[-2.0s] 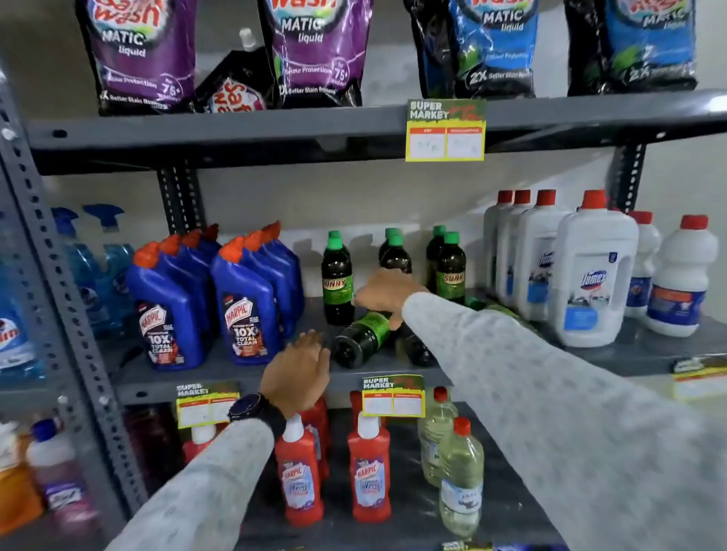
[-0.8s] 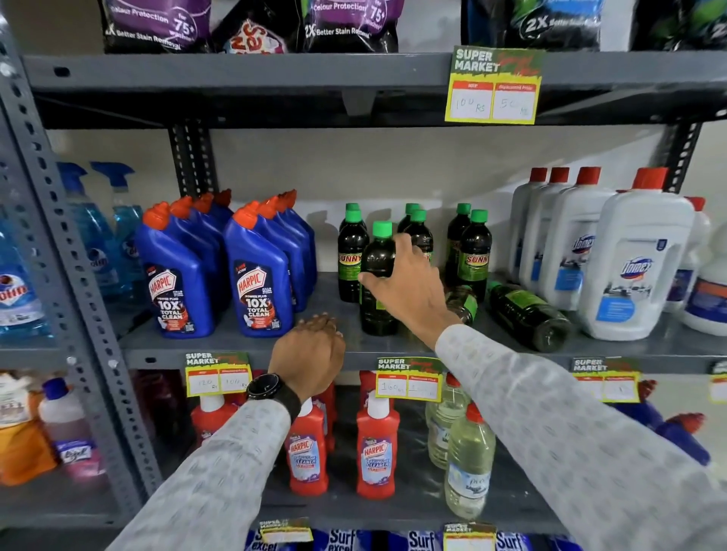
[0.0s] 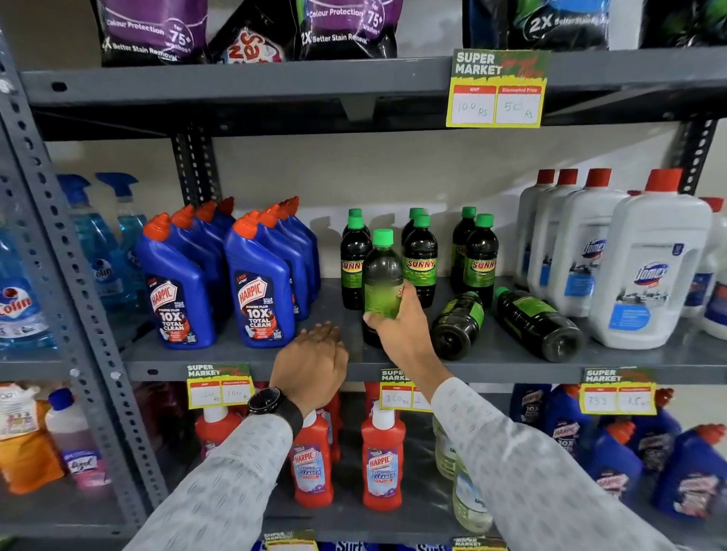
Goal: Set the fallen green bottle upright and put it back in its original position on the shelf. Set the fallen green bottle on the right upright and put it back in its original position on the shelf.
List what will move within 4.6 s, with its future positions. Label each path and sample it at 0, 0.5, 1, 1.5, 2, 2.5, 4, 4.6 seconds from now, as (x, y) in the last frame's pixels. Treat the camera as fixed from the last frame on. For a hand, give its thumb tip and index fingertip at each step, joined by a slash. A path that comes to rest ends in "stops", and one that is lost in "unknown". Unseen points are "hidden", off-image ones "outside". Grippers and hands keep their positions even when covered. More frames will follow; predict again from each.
dark Sunny bottle with green cap: (459, 324) (459, 324) (459, 324) (459, 324) (465, 298) (467, 291) (461, 288) (460, 288)
right hand: (364, 316)/(388, 283) (362, 319)/(386, 281) (350, 321)/(396, 285) (445, 279)/(474, 291) (441, 278)/(460, 277) (443, 301)/(483, 264) (441, 320)/(462, 287) (443, 319)/(465, 290)

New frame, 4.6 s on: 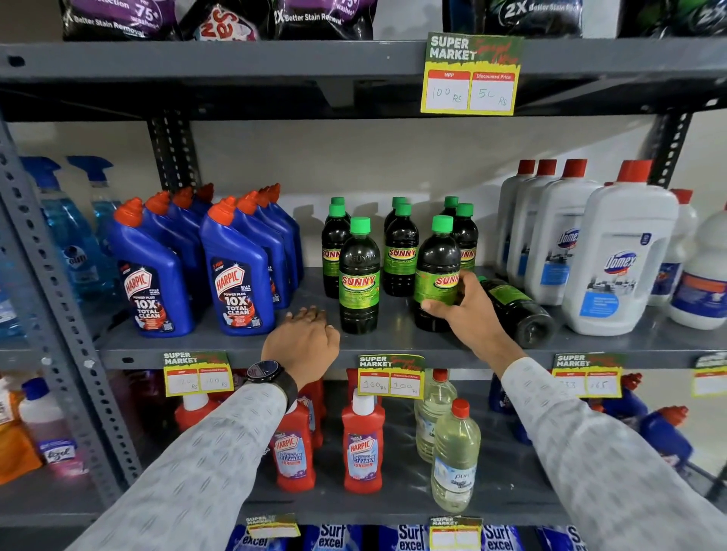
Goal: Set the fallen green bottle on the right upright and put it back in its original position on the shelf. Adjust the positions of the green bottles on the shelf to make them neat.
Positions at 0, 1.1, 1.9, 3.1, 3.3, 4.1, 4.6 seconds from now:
dark Sunny bottle with green cap: (359, 278) (359, 278) (359, 278) (359, 278) (359, 278) (351, 278) (332, 279)
dark Sunny bottle with green cap: (437, 276) (436, 277) (436, 277) (436, 277) (436, 277) (426, 277) (411, 278)
dark Sunny bottle with green cap: (515, 311) (508, 297) (513, 279) stops
left hand: (325, 327)/(319, 310) (326, 326)/(320, 314) (331, 330)/(324, 314) (323, 329)/(319, 312) (328, 322)/(321, 314) (362, 317)/(347, 286) (343, 319)/(326, 286)
right hand: (422, 306)/(444, 279) (483, 281)/(513, 289) (498, 307)/(513, 280) (481, 305)/(528, 276) (488, 299)/(532, 276) (419, 319)/(440, 290) (406, 322)/(424, 290)

